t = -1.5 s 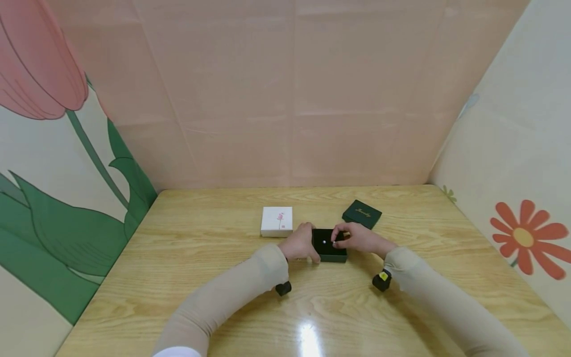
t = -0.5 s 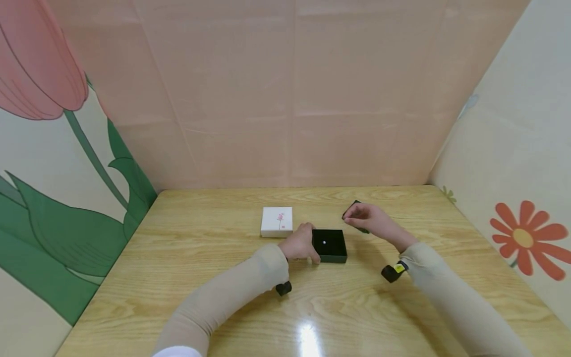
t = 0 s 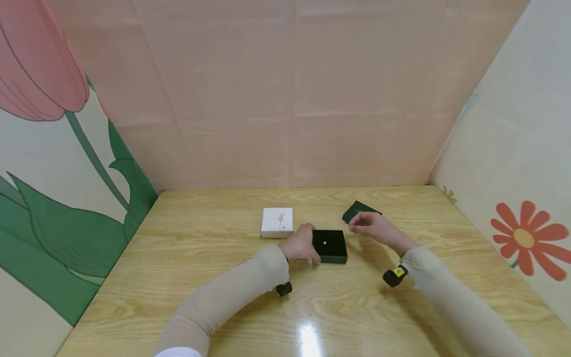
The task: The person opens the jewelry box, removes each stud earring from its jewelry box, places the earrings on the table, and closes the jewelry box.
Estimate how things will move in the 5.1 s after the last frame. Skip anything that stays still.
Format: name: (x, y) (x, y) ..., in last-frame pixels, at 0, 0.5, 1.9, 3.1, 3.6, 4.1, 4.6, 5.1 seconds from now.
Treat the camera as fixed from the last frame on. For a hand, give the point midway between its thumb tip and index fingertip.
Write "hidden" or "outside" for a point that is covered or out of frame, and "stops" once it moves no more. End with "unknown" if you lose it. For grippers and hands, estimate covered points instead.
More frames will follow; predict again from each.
small pearl stud earring: (351, 228) (348, 241) stops
right hand: (360, 228) (359, 240) (360, 245) (358, 222) (351, 213) (340, 224) (332, 237) (332, 242)

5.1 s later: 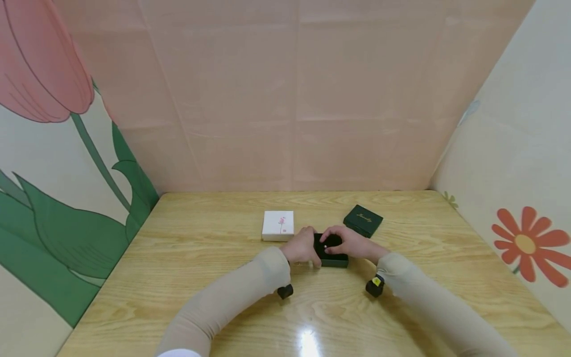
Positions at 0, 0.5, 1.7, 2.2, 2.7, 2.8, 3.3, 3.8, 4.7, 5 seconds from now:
small pearl stud earring: (326, 247) (325, 247) (330, 235) (353, 221) (353, 232) (351, 235) (347, 243) stops
right hand: (333, 246) (334, 247) (340, 235) (362, 221) (362, 233) (361, 235) (358, 242) stops

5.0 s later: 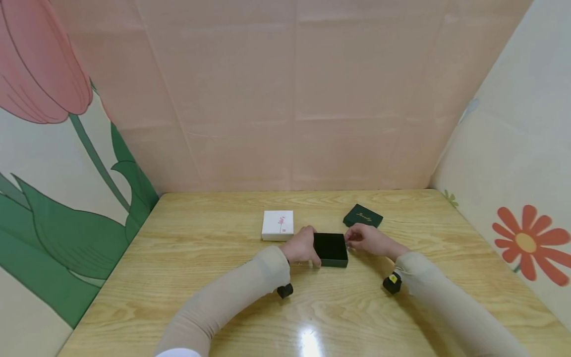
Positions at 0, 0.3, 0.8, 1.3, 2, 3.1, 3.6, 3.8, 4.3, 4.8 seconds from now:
dark green jewelry box base: (330, 250) (330, 250) (330, 250) (330, 250) (331, 250) (309, 213) (304, 210) (304, 212) stops
left hand: (330, 248) (330, 248) (330, 249) (329, 248) (330, 248) (307, 212) (302, 209) (302, 210) stops
right hand: (358, 242) (358, 241) (356, 231) (353, 224) (351, 226) (353, 227) (352, 227) (352, 227) (357, 223) (372, 208)

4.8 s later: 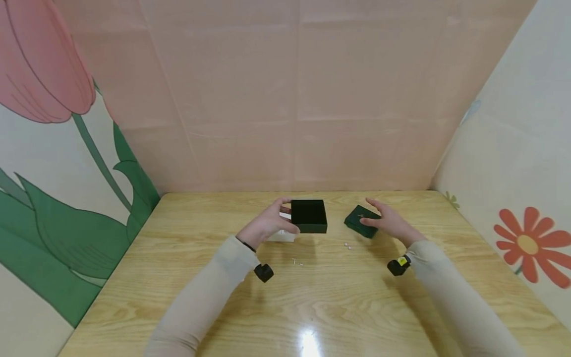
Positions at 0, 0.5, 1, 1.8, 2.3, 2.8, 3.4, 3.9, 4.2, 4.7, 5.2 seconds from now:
dark green jewelry box base: (309, 216) (309, 217) (311, 216) (314, 218) (314, 227) stops
dark green box lid with gold lettering: (362, 220) (362, 220) (360, 220) (340, 189) (318, 201) (316, 207) (314, 211) stops
right hand: (374, 209) (373, 215) (372, 219) (348, 191) (326, 200) (323, 208) (322, 212) stops

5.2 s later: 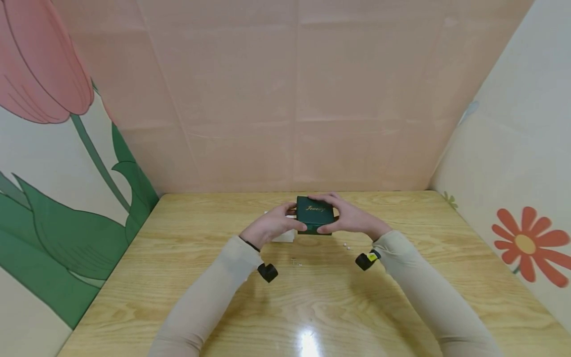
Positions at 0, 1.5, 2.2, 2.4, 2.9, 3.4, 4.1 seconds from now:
left hand: (313, 214) (325, 219) (328, 220) (328, 221) (329, 223) (329, 223) (321, 210)

